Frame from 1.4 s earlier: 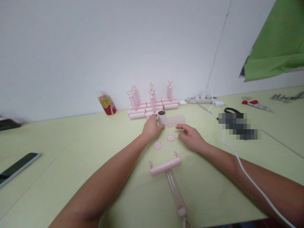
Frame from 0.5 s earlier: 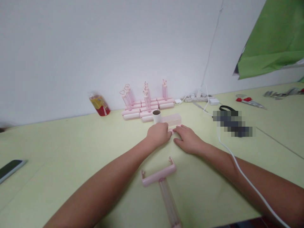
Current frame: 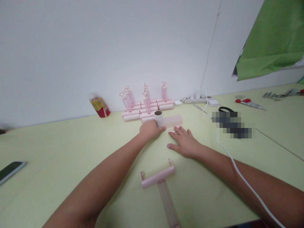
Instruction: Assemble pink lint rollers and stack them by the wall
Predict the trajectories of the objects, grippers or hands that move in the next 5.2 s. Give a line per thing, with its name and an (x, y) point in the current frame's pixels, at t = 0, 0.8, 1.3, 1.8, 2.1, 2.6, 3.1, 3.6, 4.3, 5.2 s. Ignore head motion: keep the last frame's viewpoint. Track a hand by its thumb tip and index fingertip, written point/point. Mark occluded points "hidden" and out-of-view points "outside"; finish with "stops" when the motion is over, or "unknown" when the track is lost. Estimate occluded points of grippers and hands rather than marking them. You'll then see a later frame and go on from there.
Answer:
pink roller frame: (158, 177) (158, 177) (157, 172) (140, 149) (143, 155) (145, 161) (141, 164) (146, 144) (176, 134) (181, 127)
clear roller handle: (167, 203) (167, 203) (161, 201) (155, 148) (157, 152) (160, 156) (159, 160) (169, 137) (167, 160) (172, 145)
left hand: (166, 128)/(157, 128) (174, 138)/(165, 137) (162, 173)/(157, 174) (146, 140)/(143, 141) (149, 145)/(154, 145) (152, 154)/(163, 151) (148, 157)/(158, 155) (149, 141)/(152, 141) (172, 135)/(173, 133) (170, 133)/(170, 133)
right hand: (169, 145)/(170, 133) (169, 144)/(171, 132) (170, 143)/(170, 131) (167, 146)/(172, 152) (167, 151)/(168, 153) (165, 158)/(167, 160) (165, 162)/(171, 160) (171, 139)/(175, 139) (168, 162)/(171, 156) (172, 146)/(175, 143)

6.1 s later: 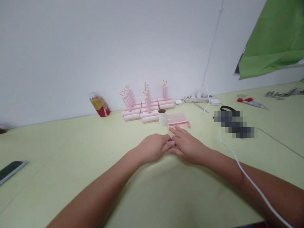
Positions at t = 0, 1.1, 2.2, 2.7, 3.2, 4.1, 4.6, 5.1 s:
clear roller handle: (171, 146) (161, 161) (152, 139) (161, 119) stops
pink heart-shaped handle cap: hidden (164, 157) (192, 117) (185, 123) (181, 126) (170, 138) (163, 129) (166, 128)
left hand: (175, 143)/(170, 147) (170, 161)/(165, 161) (150, 141)/(152, 131) (163, 123)/(160, 114) (164, 125)/(159, 117) (172, 141)/(171, 142) (165, 132)/(163, 131) (168, 131)/(162, 132)
right hand: (168, 151)/(169, 144) (166, 152)/(170, 161) (191, 117)/(190, 120) (183, 124)/(182, 125) (180, 128)/(179, 128) (174, 140)/(172, 137) (185, 127)/(184, 127) (186, 128)/(186, 130)

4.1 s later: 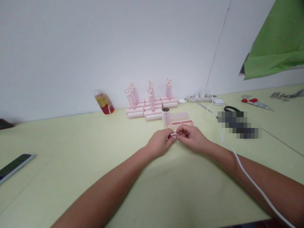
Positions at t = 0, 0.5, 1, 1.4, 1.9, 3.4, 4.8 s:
pink heart-shaped handle cap: (174, 135) (167, 127) stops
pink roller frame: (153, 113) (153, 113) (153, 113) (153, 113) (153, 113) (143, 133) (122, 129)
clear roller handle: (152, 101) (152, 101) (152, 101) (152, 101) (152, 101) (124, 129) (104, 129)
translucent roller cover: (153, 117) (153, 117) (153, 117) (153, 117) (153, 117) (154, 134) hidden
white adhesive roll: hidden hidden hidden hidden hidden (152, 134) (134, 128)
left hand: (175, 139)/(174, 139) (168, 130)/(166, 129) (171, 129)/(165, 130) (171, 133)/(166, 134) (158, 120)/(155, 124) (143, 131)/(143, 130) (123, 126)/(130, 127)
right hand: (178, 137)/(175, 135) (188, 125)/(187, 125) (189, 127)/(188, 129) (179, 131)/(184, 130) (180, 128)/(181, 127) (150, 139)/(152, 132) (141, 132)/(134, 126)

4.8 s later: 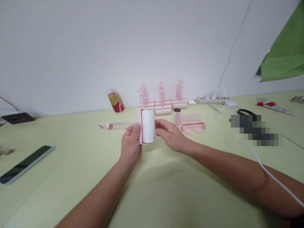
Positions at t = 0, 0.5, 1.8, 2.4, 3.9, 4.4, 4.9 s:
pink roller frame: (140, 126) (176, 141) (173, 147) (153, 162) stops
clear roller handle: (121, 126) (156, 141) (153, 165) (139, 182) stops
white adhesive roll: (148, 126) (184, 140) (177, 151) (180, 139) (174, 149) (175, 140) (170, 143)
round pink end cap: hidden hidden hidden hidden (159, 148) (154, 139) hidden
left hand: (139, 124)/(144, 125) (175, 163)/(171, 162) (181, 156)/(170, 143) (157, 140)/(148, 137) (160, 150)/(164, 144) (154, 142)/(158, 134) (161, 139)/(162, 137)
right hand: (155, 130)/(148, 124) (176, 148)/(176, 135) (171, 162)/(171, 151) (176, 142)/(176, 137) (176, 159)/(171, 144) (176, 144)/(178, 139) (182, 147)/(170, 136)

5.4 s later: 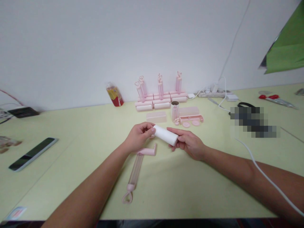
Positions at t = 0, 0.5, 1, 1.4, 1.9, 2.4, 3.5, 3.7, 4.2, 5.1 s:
white adhesive roll: (166, 135) (165, 135) (164, 133) (144, 115) (137, 115) (138, 114) (143, 112) stops
round pink end cap: hidden hidden (176, 141) (173, 138) (170, 138) (170, 137) (169, 135) (170, 132) (165, 130) (162, 129)
left hand: (156, 130)/(154, 134) (156, 130)/(154, 133) (154, 128)/(153, 131) (136, 115)/(135, 117) (136, 111)/(134, 112) (139, 111)/(138, 109) (148, 111)/(147, 107) (170, 134)/(168, 128) (166, 131)/(165, 128) (154, 133)/(153, 131)
right hand: (177, 140)/(167, 130) (176, 140)/(167, 131) (176, 142)/(168, 129) (171, 137)/(172, 135) (170, 140)/(168, 133) (171, 138)/(168, 134) (172, 140)/(167, 130) (173, 139)/(168, 128) (175, 136)/(172, 127) (174, 137)/(172, 128)

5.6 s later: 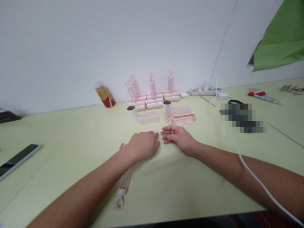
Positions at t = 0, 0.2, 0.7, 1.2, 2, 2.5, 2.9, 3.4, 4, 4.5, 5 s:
pink roller frame: (184, 117) (184, 117) (184, 117) (184, 117) (144, 147) (151, 153) (150, 153) (149, 121) (151, 123) (151, 124) (148, 124)
clear roller handle: (125, 177) (125, 177) (125, 177) (125, 177) (158, 150) (166, 152) (164, 151) (160, 150) stops
left hand: (159, 142)/(159, 137) (158, 141)/(157, 138) (159, 140)/(156, 136) (147, 137)/(146, 137) (149, 135)/(146, 139) (153, 154)/(160, 153) (151, 154)/(153, 157) (146, 121)/(145, 121) (148, 123)/(147, 125) (150, 129)/(148, 125) (150, 127)/(142, 122)
right hand: (165, 138)/(163, 130) (165, 138)/(163, 131) (165, 139)/(163, 131) (166, 138)/(163, 131) (164, 156)/(155, 149) (168, 156)/(161, 154) (166, 156)/(164, 156) (166, 155)/(162, 154) stops

